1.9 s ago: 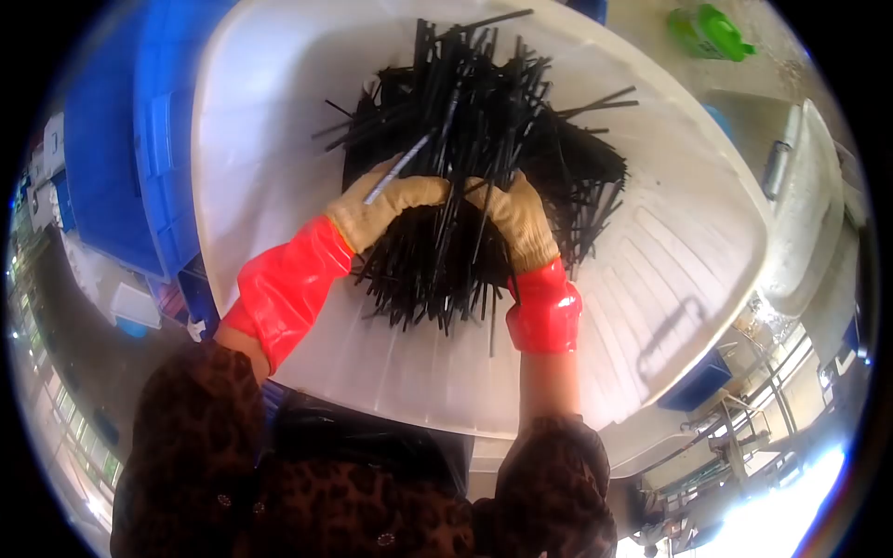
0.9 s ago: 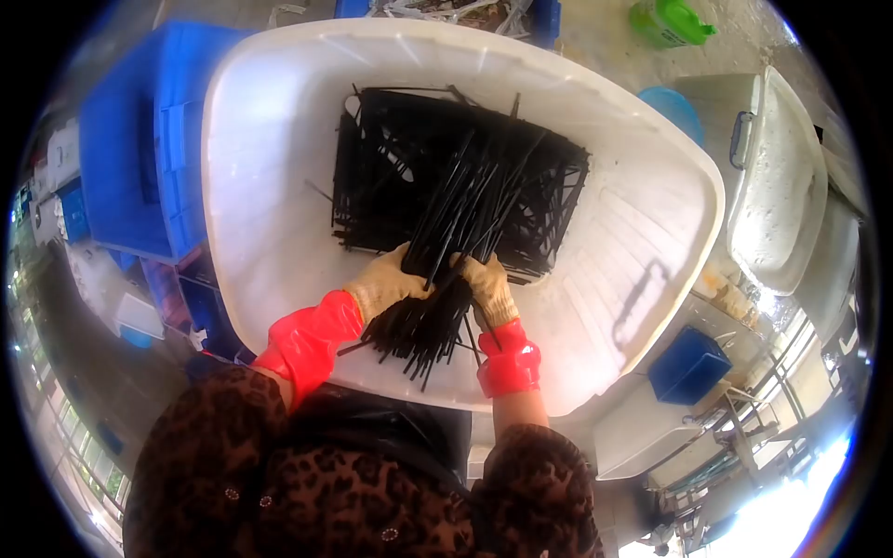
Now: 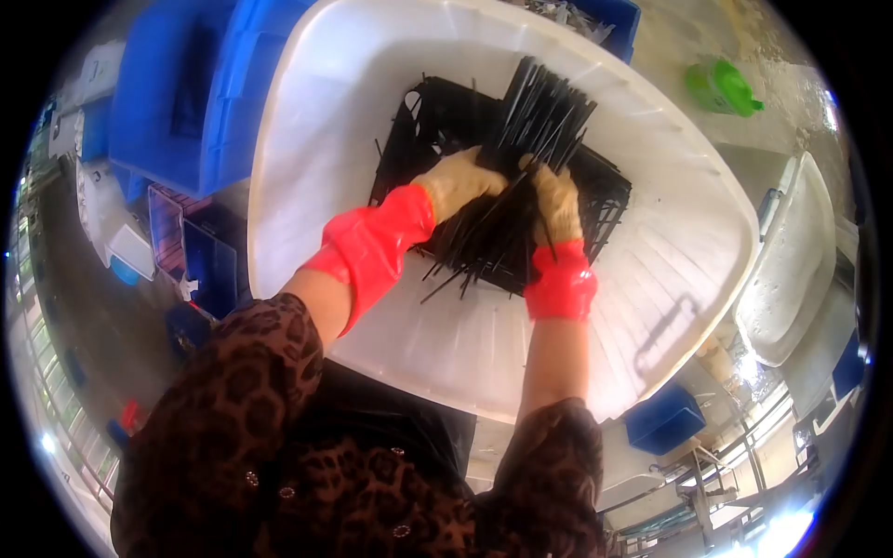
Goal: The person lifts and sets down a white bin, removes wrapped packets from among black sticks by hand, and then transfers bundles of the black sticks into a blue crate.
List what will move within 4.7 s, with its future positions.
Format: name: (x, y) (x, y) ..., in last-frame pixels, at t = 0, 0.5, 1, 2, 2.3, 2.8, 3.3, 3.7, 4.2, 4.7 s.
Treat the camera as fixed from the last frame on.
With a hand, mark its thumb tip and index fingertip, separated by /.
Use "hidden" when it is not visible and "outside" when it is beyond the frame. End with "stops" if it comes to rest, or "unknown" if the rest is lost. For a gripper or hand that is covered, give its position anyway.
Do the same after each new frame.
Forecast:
bundle of black sticks: (513, 174) (445, 267) (101, 153) hidden hidden hidden hidden hidden hidden hidden
bundle of black sticks: hidden hidden hidden hidden (504, 190) (495, 194) (491, 192) (486, 191) (442, 188) (462, 158)
left hand: (508, 202)/(512, 183) (436, 292)/(443, 274) (69, 224)/(102, 180) (202, 121)/(211, 96) (405, 161)/(387, 163) (451, 182)/(437, 167) (444, 169)/(422, 170) (459, 182)/(447, 176) (433, 178)/(445, 179) (453, 185)/(456, 169)
right hand: (525, 173)/(528, 170) (442, 276)/(456, 271) (110, 179)/(137, 136) (406, 195)/(436, 177) (592, 241)/(609, 245) (532, 245)/(539, 246) (558, 186)/(578, 171) (525, 205)/(539, 198) (465, 212)/(464, 212) (474, 169)/(478, 171)

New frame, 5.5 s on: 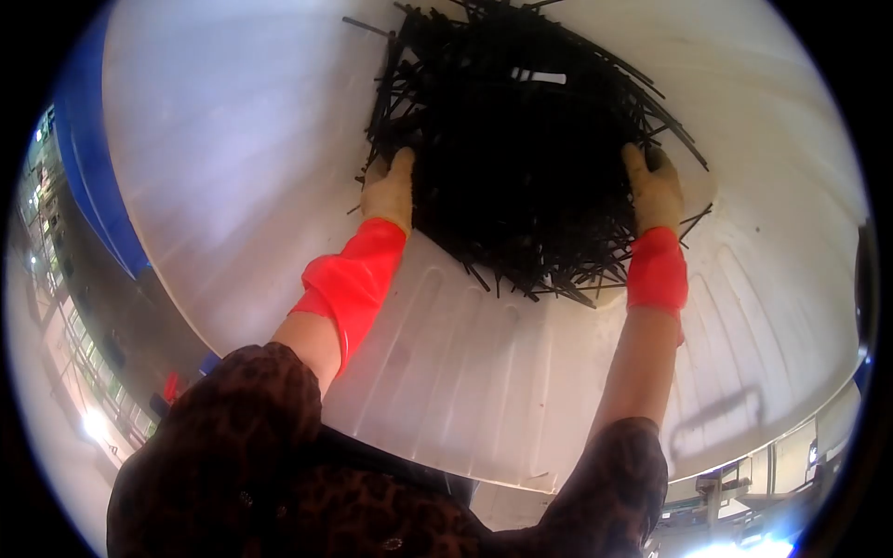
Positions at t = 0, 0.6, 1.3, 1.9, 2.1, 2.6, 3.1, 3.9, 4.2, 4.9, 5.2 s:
bundle of black sticks: (516, 153) (482, 158) (504, 151) (480, 204) (482, 219) (543, 195) (514, 146) (462, 206) (409, 334) (514, 192) (471, 265)
white plastic chopstick wrapper: hidden hidden hidden hidden hidden hidden hidden hidden hidden (388, 375) (360, 375)
left hand: (409, 163)/(390, 167) (405, 150)/(391, 151) (449, 150)/(458, 149) (448, 253)/(458, 193) (441, 291)/(454, 220) (545, 234)/(542, 184) (505, 154)/(494, 141) (421, 276)/(456, 237) (347, 449)/(376, 349) (469, 264)/(501, 203) (430, 349)/(460, 271)
right hand: (627, 155)/(658, 159) (554, 176)/(576, 167) (553, 162)/(573, 154) (500, 270)/(492, 213) (490, 276)/(488, 234) (564, 219)/(565, 181) (528, 166)/(537, 158) (461, 272)/(478, 235) (409, 356)/(473, 308) (506, 272)/(534, 221) (448, 331)/(518, 275)

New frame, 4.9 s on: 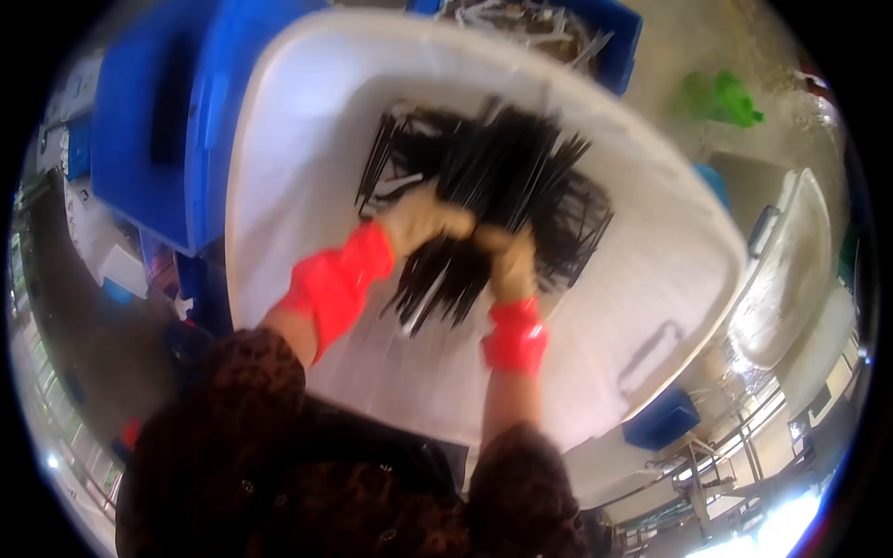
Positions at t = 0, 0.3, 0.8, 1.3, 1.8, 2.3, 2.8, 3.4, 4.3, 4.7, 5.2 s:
bundle of black sticks: (481, 209) (462, 244) (425, 193) (259, 360) outside (145, 521) hidden (102, 155) hidden hidden hidden
white plastic chopstick wrapper: (413, 318) (397, 316) (369, 312) hidden hidden hidden (31, 294) (98, 172) (125, 121) (120, 123) (95, 123)
left hand: (466, 238)/(476, 215) (449, 280)/(458, 246) (401, 231)/(413, 219) (245, 420)/(265, 367) outside (148, 540)/(156, 519) unknown
right hand: (480, 249)/(491, 225) (453, 280)/(485, 253) (438, 217)/(439, 205) (270, 407)/(280, 370) outside (187, 530)/(180, 523) unknown

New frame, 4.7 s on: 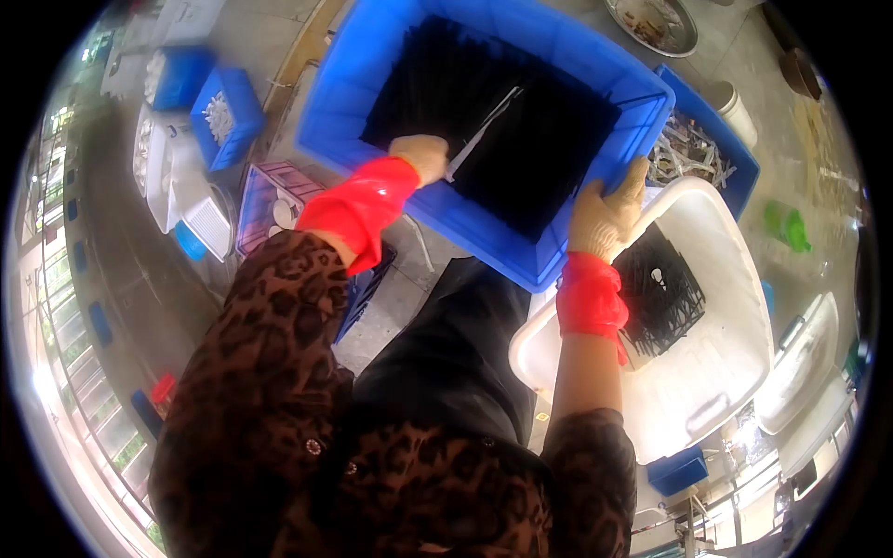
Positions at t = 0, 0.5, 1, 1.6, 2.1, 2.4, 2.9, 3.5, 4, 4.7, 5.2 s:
white plastic chopstick wrapper: (481, 133) (463, 113) (421, 236) (499, 510) (590, 548) (515, 549) (513, 511) (363, 347) (383, 276) hidden hidden
pair of black chopsticks: hidden hidden hidden hidden hidden hidden (520, 536) (429, 427) hidden hidden hidden
left hand: (441, 168)/(434, 166) (450, 163)/(431, 175) (435, 324)/(444, 324) (477, 516)/(484, 504) outside/(538, 534) (521, 540)/(535, 531) (487, 528)/(485, 510) (338, 366)/(338, 357) (354, 306)/(358, 293) (432, 154)/(423, 151) (404, 312)/(408, 281)
right hand: (606, 190)/(641, 170) (609, 181)/(642, 162) (515, 374)/(545, 339) (538, 511)/(543, 489) (545, 553)/(548, 533) outside (512, 552)/(541, 531) (480, 505)/(506, 421) (491, 330)/(512, 302) (514, 256)/(511, 236) (524, 250)/(517, 231)

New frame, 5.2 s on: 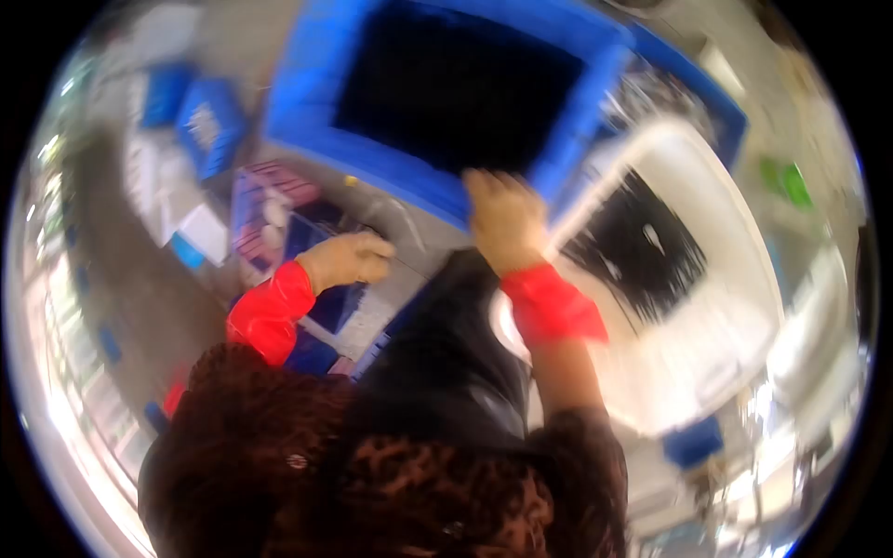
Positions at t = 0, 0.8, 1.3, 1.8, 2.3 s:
bundle of black sticks: (635, 251) (635, 251) (635, 251) (602, 232) (619, 238)
left hand: (377, 279)/(380, 250) (605, 306)/(600, 308) (606, 267)/(598, 275) (593, 242)/(586, 247) (598, 236)/(590, 239)
right hand: (485, 205)/(475, 187) (660, 352)/(663, 349) (693, 286)/(696, 289) (624, 258)/(629, 249) (649, 239)/(654, 231)

